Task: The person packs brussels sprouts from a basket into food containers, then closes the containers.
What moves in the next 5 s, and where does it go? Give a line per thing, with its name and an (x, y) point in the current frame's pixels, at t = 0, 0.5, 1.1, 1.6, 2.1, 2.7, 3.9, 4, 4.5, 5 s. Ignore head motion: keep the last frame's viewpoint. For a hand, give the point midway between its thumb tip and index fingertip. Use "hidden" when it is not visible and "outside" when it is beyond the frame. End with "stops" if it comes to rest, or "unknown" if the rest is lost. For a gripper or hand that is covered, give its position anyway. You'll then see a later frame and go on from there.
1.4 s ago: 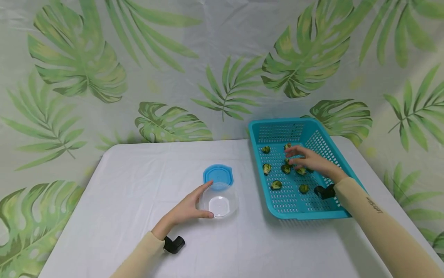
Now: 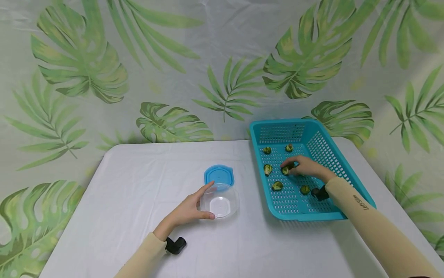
brussels sprout: (286, 170) (286, 166) (288, 154) (277, 157) (256, 165) (229, 180) (214, 210) stops
right hand: (287, 169) (287, 165) (289, 151) (278, 155) (258, 163) (231, 178) (222, 197) (223, 195) (233, 183) (247, 172)

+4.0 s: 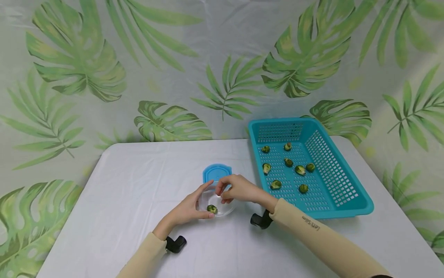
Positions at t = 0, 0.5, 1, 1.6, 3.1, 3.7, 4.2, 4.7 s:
brussels sprout: (275, 185) (275, 185) (275, 185) (275, 185) (275, 185) (275, 184) (277, 176) (274, 169)
right hand: (222, 194) (232, 182) (246, 171) (263, 165) (278, 179) (278, 181) (278, 174) (277, 167)

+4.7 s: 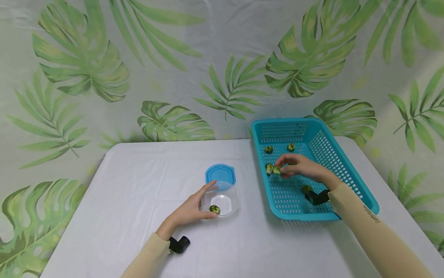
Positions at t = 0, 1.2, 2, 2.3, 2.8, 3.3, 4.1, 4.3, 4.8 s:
brussels sprout: (277, 170) (258, 168) (232, 181) (226, 190) (225, 202) stops
right hand: (280, 168) (263, 165) (235, 179) (229, 186) (227, 198) (230, 196) (251, 174) (258, 171) (276, 168)

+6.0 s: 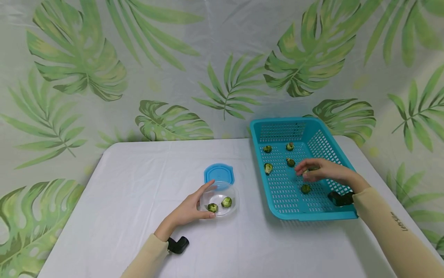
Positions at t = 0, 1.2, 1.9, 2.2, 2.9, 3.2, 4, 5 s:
brussels sprout: (305, 188) (306, 188) (296, 176) (291, 173) (270, 172) (262, 172) (235, 185) (226, 201)
right hand: (301, 172) (305, 185) (295, 175) (290, 172) (271, 171) (262, 173) (237, 185) (229, 199)

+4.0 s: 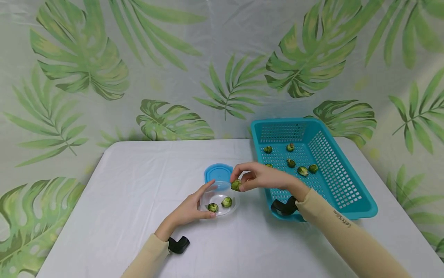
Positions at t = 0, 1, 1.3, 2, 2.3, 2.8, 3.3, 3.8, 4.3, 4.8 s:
brussels sprout: (236, 185) (226, 201) stops
right hand: (238, 185) (229, 199) (231, 199) (242, 181) (253, 169) (268, 161) (276, 158) (275, 160) (273, 163) (270, 167)

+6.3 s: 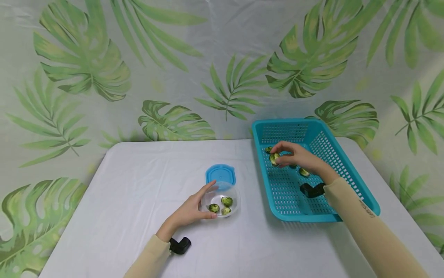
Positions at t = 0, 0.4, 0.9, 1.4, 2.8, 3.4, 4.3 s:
brussels sprout: (275, 158) (269, 162) (257, 168) (243, 174) (223, 191) (214, 199) (214, 199)
right hand: (275, 156) (270, 160) (258, 165) (245, 170) (225, 188) (226, 189) (243, 169)

